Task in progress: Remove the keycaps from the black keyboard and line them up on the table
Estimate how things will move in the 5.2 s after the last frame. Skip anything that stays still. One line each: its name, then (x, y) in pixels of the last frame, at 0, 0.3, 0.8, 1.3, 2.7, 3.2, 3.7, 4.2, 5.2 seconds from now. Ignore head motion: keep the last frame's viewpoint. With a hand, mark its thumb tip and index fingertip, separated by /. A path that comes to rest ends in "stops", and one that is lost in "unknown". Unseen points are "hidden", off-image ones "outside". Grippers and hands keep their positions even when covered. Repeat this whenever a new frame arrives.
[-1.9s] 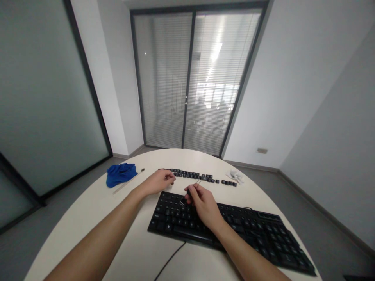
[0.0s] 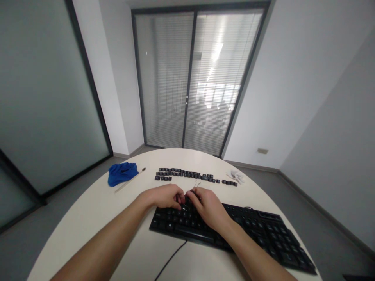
wire keycap puller with black handle: (192, 193) (188, 195) (192, 192) (194, 189) (204, 186) (203, 185) (203, 186) (204, 185) (207, 183)
black keycap: hidden hidden (186, 205) (189, 197) (188, 183) (189, 182) (189, 184) (190, 185) (180, 177)
left hand: (180, 210)/(183, 206) (178, 210)/(182, 206) (184, 211)/(185, 207) (189, 199)/(186, 204) (188, 188)/(189, 182) (191, 186)/(190, 183) (190, 187)/(186, 182) (189, 187)/(189, 184) (185, 178)/(186, 174)
right hand: (188, 192)/(189, 202) (185, 197)/(184, 203) (189, 190)/(186, 197) (193, 184)/(190, 189) (195, 182)/(191, 180) (195, 183)/(190, 179) (194, 184)/(190, 183) (197, 182)/(193, 181) (201, 178)/(196, 178)

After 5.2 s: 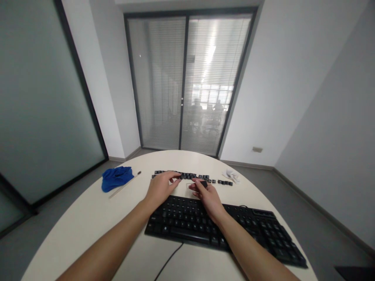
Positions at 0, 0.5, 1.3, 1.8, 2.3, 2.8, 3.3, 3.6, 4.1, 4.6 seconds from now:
wire keycap puller with black handle: (202, 184) (201, 185) (201, 186) (195, 189) (194, 194) (190, 197) (196, 199) (198, 196) (197, 197) (193, 198)
left hand: (180, 180)/(182, 176) (171, 184)/(174, 181) (170, 183)/(172, 180) (169, 183)/(172, 177) (182, 203)/(184, 197) (181, 220)/(189, 209) (182, 216)/(186, 208) (182, 216)/(185, 207) (181, 216)/(186, 206) (182, 215)/(186, 209)
right hand: (196, 179)/(192, 180) (195, 180)/(190, 182) (193, 181)/(189, 184) (191, 182)/(186, 190) (191, 189)/(191, 199) (184, 197)/(184, 205) (195, 193)/(191, 205) (195, 192)/(195, 200) (191, 194)/(194, 203) (188, 198)/(187, 205)

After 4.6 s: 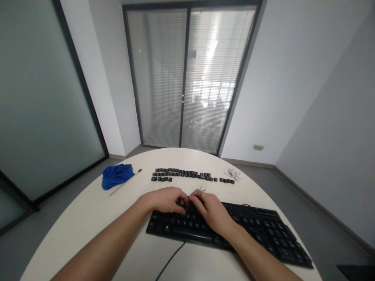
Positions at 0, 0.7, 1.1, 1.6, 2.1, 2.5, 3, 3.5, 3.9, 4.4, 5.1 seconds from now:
black keycap: hidden (193, 201) (190, 198) (184, 195) (180, 187) (177, 182) (176, 182) (175, 182) stops
left hand: (184, 214)/(187, 207) (191, 201)/(192, 203) (193, 202)/(190, 200) (187, 198)/(184, 197) (183, 195)/(182, 196) (180, 183)/(183, 181) (178, 186)/(178, 184) (177, 184)/(179, 184) (175, 184)/(176, 186) stops
right hand: (190, 197)/(189, 204) (201, 183)/(196, 191) (199, 184)/(195, 190) (196, 188)/(190, 193) (199, 185)/(193, 189) (199, 186)/(193, 190) (197, 187)/(192, 192) stops

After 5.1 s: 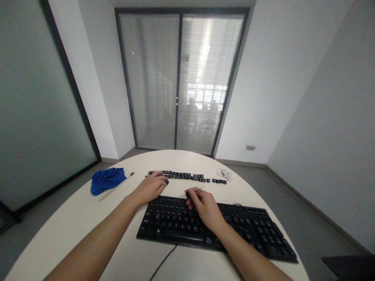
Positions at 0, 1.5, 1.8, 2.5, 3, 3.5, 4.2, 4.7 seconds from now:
wire keycap puller with black handle: (189, 194) (187, 199) (190, 197) (192, 196) (192, 195) (197, 190) (201, 189) (202, 186)
black keycap: hidden hidden hidden (188, 208) (186, 206) (184, 191) (188, 191) (187, 189)
left hand: (166, 185)/(167, 189) (177, 220)/(179, 210) (182, 219)/(183, 211) (186, 213)/(185, 212) (187, 217)/(185, 209) (187, 193)/(182, 192) (189, 194)/(188, 193) (189, 192)/(187, 189)
right hand: (189, 189)/(184, 195) (184, 198)/(183, 207) (187, 193)/(186, 204) (191, 187)/(188, 196) (190, 189)/(188, 198) (194, 186)/(188, 189) (193, 186)/(190, 187) (195, 183)/(190, 182)

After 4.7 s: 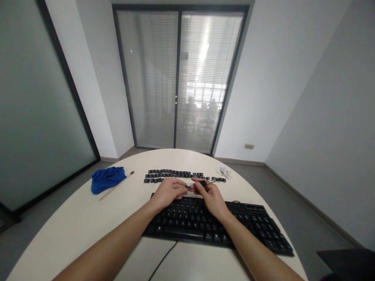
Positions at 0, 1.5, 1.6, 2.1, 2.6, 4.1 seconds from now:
black keycap: (187, 187) (185, 193) (184, 195) (180, 196) (179, 198) (170, 175)
left hand: (189, 190)/(187, 187) (188, 194)/(188, 192) (187, 199)/(188, 199) (185, 201)/(185, 199) (180, 201)/(185, 200) (172, 175)/(174, 173)

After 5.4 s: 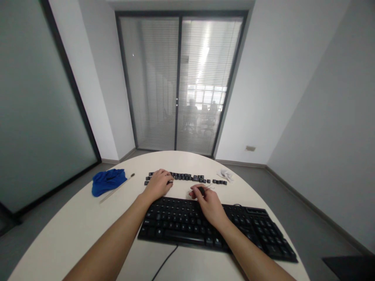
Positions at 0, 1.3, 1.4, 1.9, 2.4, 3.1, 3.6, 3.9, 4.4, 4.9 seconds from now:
wire keycap puller with black handle: (202, 190) (199, 197) (199, 197) (197, 200) (198, 199) (201, 196) stops
black keycap: hidden hidden hidden hidden (195, 211) (196, 209) (194, 205) (194, 204) (191, 202) (183, 197)
left hand: (173, 183)/(175, 182) (188, 219)/(188, 204) (188, 220)/(188, 204) (191, 219)/(192, 209) (193, 217)/(193, 212) (194, 213)/(197, 205) (194, 208)/(195, 199) (194, 209)/(195, 193) (192, 210)/(194, 191) (186, 201)/(190, 191)
right hand: (194, 187)/(191, 191) (192, 197)/(192, 205) (191, 200)/(191, 207) (193, 195)/(194, 206) (195, 191)/(193, 202) (200, 184)/(196, 194) (200, 185)/(196, 193) (200, 184)/(196, 192) (197, 188)/(194, 196) (200, 184)/(198, 194)

